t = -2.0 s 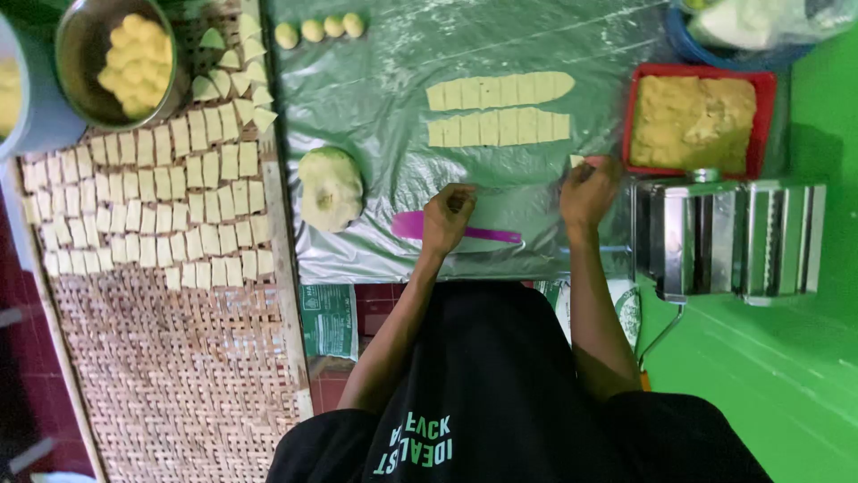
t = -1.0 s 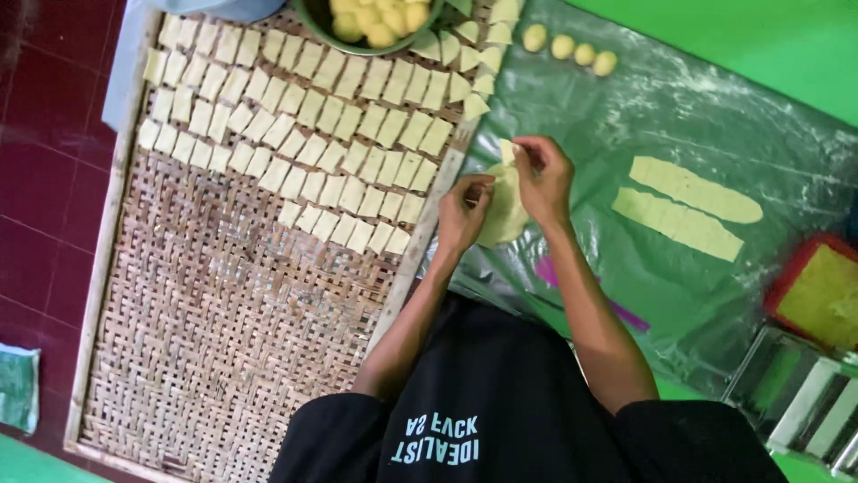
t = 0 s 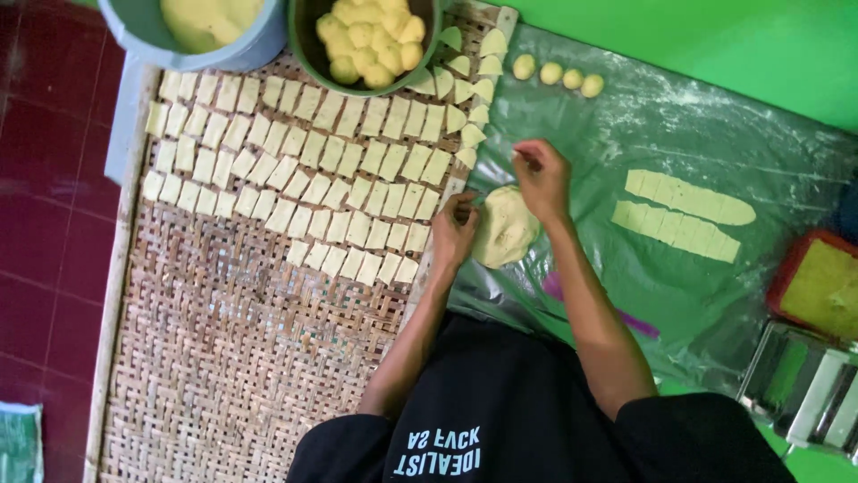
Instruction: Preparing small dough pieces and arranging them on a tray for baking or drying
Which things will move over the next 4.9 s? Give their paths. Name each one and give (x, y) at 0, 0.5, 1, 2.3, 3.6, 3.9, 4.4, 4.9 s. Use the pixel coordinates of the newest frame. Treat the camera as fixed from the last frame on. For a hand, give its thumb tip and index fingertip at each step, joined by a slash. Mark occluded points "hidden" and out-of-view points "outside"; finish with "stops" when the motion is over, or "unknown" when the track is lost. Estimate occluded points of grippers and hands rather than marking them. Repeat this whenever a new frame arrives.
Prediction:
rectangular dough piece: (731, 250) (731, 250) (731, 250) hidden (524, 263) (393, 288) (280, 253) (277, 240)
rectangular dough piece: (716, 244) (716, 244) (716, 244) hidden (490, 290) (394, 312) (292, 278) (279, 278)
left hand: (475, 214)/(475, 200) (602, 231)/(612, 219) (676, 226)/(687, 216) (707, 217)/(705, 214) (483, 270)/(489, 265) (381, 301)/(382, 292) (271, 269)/(277, 265) (265, 255)/(271, 253)
right hand: (515, 159)/(514, 149) (654, 251)/(658, 243) (706, 227)/(717, 214) (716, 218)/(726, 213) (534, 260)/(532, 251) (402, 280)/(398, 272) (285, 249)/(281, 242) (278, 237)/(275, 234)

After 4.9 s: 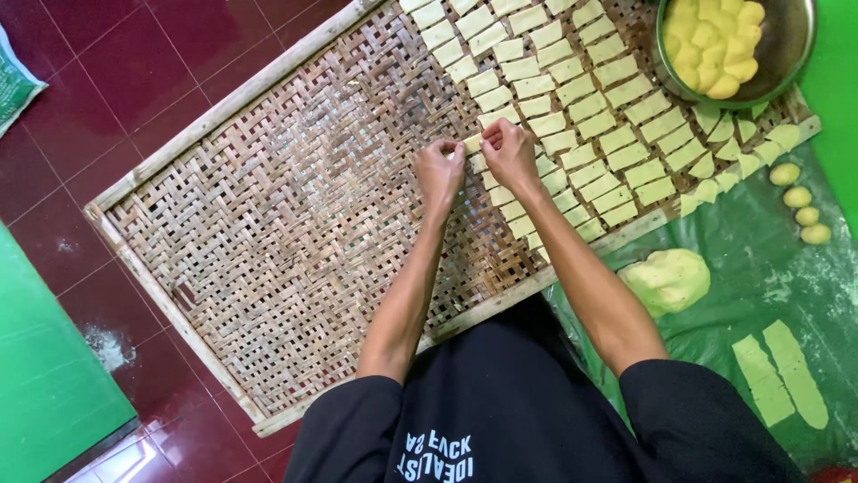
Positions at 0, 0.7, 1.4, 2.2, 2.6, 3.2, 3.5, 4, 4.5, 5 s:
rectangular dough piece: (463, 175) (450, 160) (451, 126) (448, 126) (472, 90) stops
rectangular dough piece: (779, 413) (779, 413) (779, 413) (779, 413) (779, 413) (779, 413) (779, 413) (779, 413) (779, 413) (802, 392)
left hand: (461, 146)/(460, 148) (444, 147)/(438, 139) (437, 130)/(434, 124) (435, 131)/(424, 118) (434, 148)/(428, 135) (605, 250)/(616, 244) (699, 313)/(710, 312) (774, 385)/(778, 383) (812, 379)/(818, 383) (822, 378)/(824, 375)
right hand: (484, 144)/(484, 139) (488, 139)/(490, 136) (463, 128)/(460, 116) (460, 120)/(458, 117) (481, 122)/(480, 118) (645, 277)/(648, 272) (735, 356)/(743, 349) (788, 393)/(798, 392) (793, 386)/(804, 393) (813, 401)/(824, 399)

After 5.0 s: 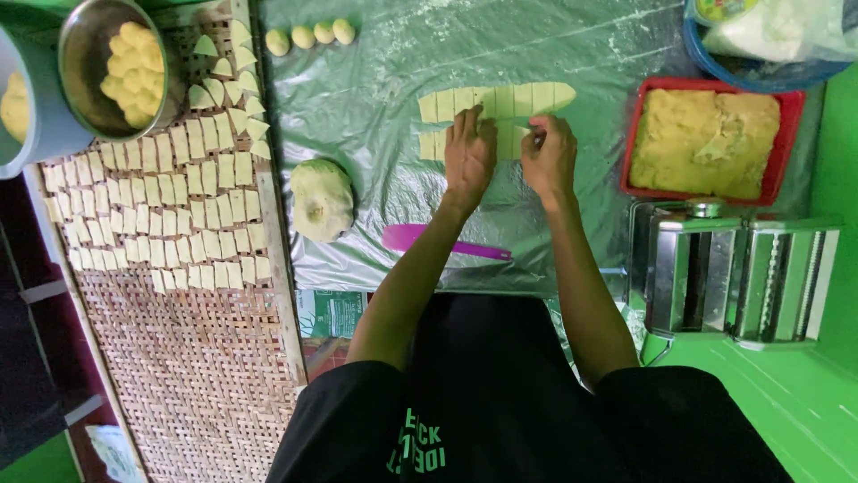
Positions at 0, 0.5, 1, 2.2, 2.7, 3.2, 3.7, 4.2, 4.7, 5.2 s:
rectangular dough piece: (520, 141) (524, 165) (529, 171) (316, 283) (183, 311) (182, 299) (182, 304) (170, 290) stops
rectangular dough piece: (504, 141) (504, 141) hidden (347, 303) (284, 317) (231, 328) (184, 338) (163, 337) (161, 311) (172, 300)
left hand: (490, 131)/(491, 125) (494, 122)/(489, 124) (496, 131)/(492, 132) (309, 314)/(313, 310) (164, 347)/(171, 343) (159, 335)/(166, 333) (150, 355)/(156, 352) (128, 367)/(135, 355) (128, 348)/(127, 349) (145, 337)/(130, 340)
right hand: (531, 137)/(532, 126) (532, 168)/(530, 167) (543, 174)/(538, 168) (286, 294)/(291, 283) (159, 324)/(157, 320) (159, 309)/(157, 308) (162, 308)/(157, 308) (130, 364)/(135, 360) (135, 323)/(132, 320) (152, 307)/(149, 306)

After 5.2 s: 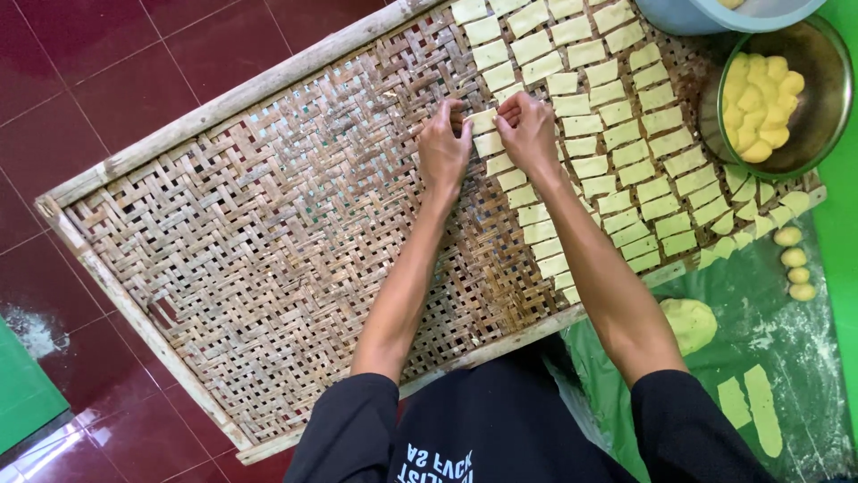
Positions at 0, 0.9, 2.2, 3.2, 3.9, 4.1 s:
rectangular dough piece: (484, 121) (504, 86) stops
rectangular dough piece: (739, 419) (739, 419) (739, 419) (759, 431) (740, 425) (746, 427)
rectangular dough piece: (728, 386) (728, 386) hidden hidden (760, 364) (742, 373)
left hand: (468, 122)/(460, 102) (516, 240)/(513, 230) (750, 383)/(758, 376) (753, 375)/(754, 374) (780, 368)/(786, 364) (775, 373)/(767, 370)
right hand: (500, 118)/(501, 114) (582, 188)/(581, 184) (751, 412)/(758, 414) (756, 438)/(762, 434) (741, 435)/(743, 428) (754, 435)/(755, 428)

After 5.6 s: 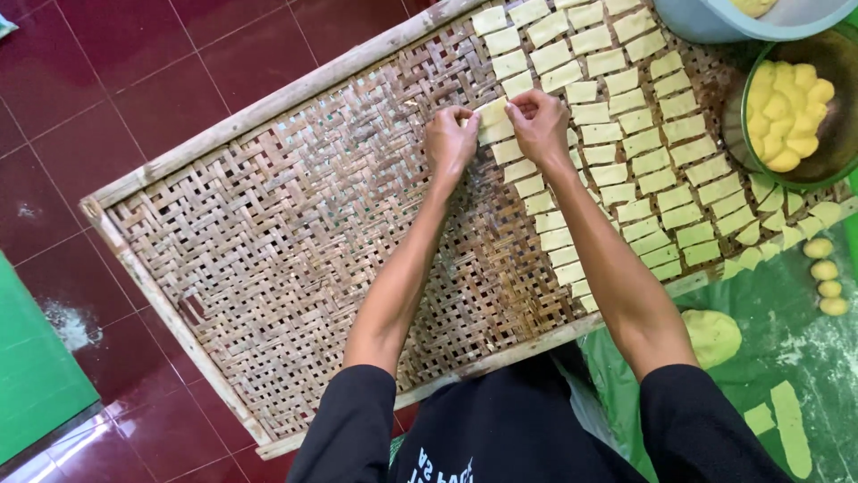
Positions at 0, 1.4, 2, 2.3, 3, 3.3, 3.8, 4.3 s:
rectangular dough piece: hidden (478, 97) (475, 85) (474, 86) (478, 79) stops
left hand: (479, 118)/(476, 118) (470, 88)/(458, 80) (462, 86)/(453, 69) (460, 88)/(452, 71) (498, 241)/(498, 236) (582, 314)/(587, 311) (703, 444)/(699, 439) (741, 468)/(734, 458)
right hand: (508, 108)/(510, 106) (485, 96)/(486, 85) (489, 80)/(488, 74) (486, 81)/(484, 76) (551, 216)/(548, 209) (609, 319)/(606, 312) (753, 460)/(754, 453) (775, 464)/(777, 459)

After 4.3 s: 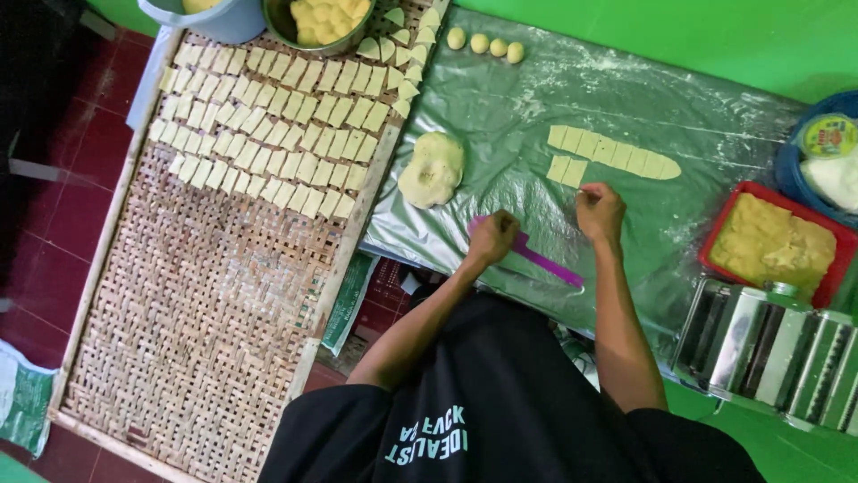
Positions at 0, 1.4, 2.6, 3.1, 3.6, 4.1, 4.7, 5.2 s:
rectangular dough piece: (574, 173) (574, 173) (574, 173) (564, 158) (543, 168) (448, 189) (294, 222) (153, 183)
rectangular dough piece: (558, 168) (558, 168) (558, 168) (552, 148) (516, 170) (450, 220) (295, 250) (172, 209)
left hand: (514, 227)/(514, 224) (556, 141)/(555, 141) (552, 139)/(550, 138) (552, 132)/(551, 130) (520, 147)/(521, 138) (448, 196)/(449, 196) (267, 230)/(270, 230) (137, 193)/(138, 193)
right hand: (581, 195)/(582, 191) (580, 152)/(586, 148) (579, 148)/(584, 146) (584, 150)/(588, 146) (560, 157)/(558, 151) (454, 163)/(448, 160) (285, 215)/(283, 209) (137, 178)/(129, 173)

